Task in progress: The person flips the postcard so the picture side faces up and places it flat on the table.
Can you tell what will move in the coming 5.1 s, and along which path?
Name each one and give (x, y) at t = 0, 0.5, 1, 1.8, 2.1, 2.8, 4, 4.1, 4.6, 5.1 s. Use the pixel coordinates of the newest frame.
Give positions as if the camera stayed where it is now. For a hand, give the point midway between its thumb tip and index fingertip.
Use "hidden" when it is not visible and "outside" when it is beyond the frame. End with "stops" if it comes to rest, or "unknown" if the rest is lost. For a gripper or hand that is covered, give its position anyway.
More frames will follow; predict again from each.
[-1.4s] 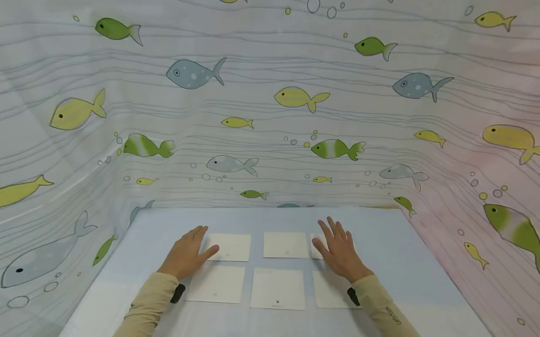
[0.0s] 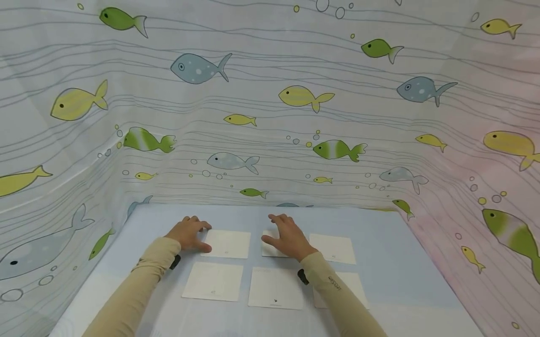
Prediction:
left hand: (205, 240) (207, 239) (207, 237) (204, 229) (204, 231) (202, 247) (206, 249) (207, 249) (204, 252) (196, 267)
right hand: (260, 228) (244, 238) (242, 240) (242, 234) (243, 236) (240, 250) (243, 252) (243, 253) (242, 253) (238, 257)

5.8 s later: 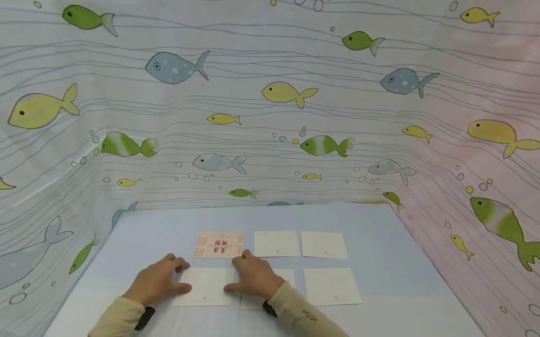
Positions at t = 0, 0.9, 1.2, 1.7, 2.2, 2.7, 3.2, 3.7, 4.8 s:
pink postcard with lines of text: (204, 286) (206, 285) (206, 283) (205, 282) (205, 282) (205, 283) (206, 280) (208, 275) (207, 273)
left hand: (184, 282) (182, 280) (183, 279) (179, 270) stops
right hand: (223, 279) (228, 275) (228, 271) (227, 270) (223, 268) (223, 269) (223, 267) (224, 265) (222, 269)

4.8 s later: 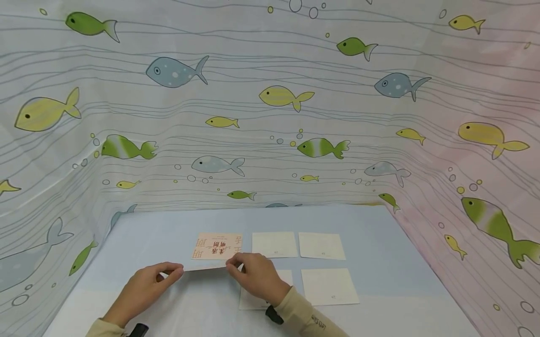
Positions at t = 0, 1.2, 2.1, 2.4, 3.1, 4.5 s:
pink postcard with lines of text: (205, 272) (205, 281) (205, 285) (205, 285) (208, 282) (208, 280)
left hand: (177, 270) (177, 295) (178, 300) (178, 298) (181, 296) (188, 280)
right hand: (220, 269) (219, 296) (220, 303) (220, 303) (223, 299) (230, 282)

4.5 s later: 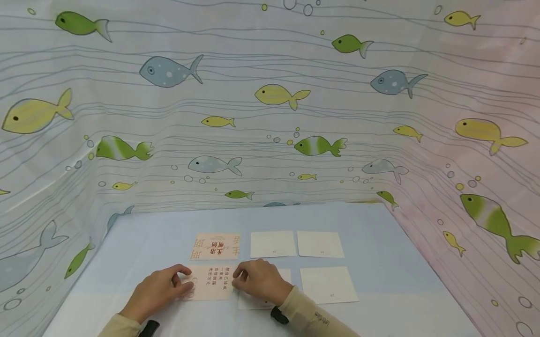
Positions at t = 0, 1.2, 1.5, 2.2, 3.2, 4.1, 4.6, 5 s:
left hand: (186, 283) (242, 241) (248, 241) (250, 245) (250, 244) (248, 234) stops
right hand: (228, 284) (273, 263) (283, 253) (285, 239) (284, 240) (285, 235) stops

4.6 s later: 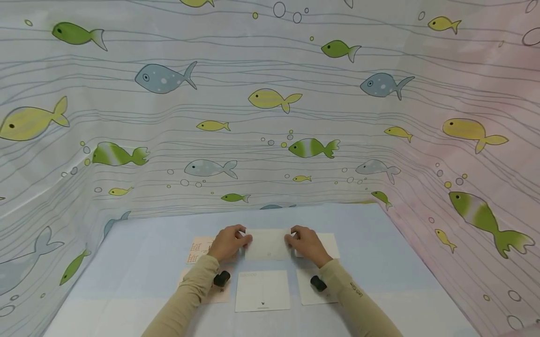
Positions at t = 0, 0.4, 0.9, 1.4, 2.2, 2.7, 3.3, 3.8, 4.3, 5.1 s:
left hand: (244, 235) (244, 233) (243, 236) (246, 244) (244, 258) stops
right hand: (283, 236) (282, 234) (279, 234) (281, 244) (278, 256) stops

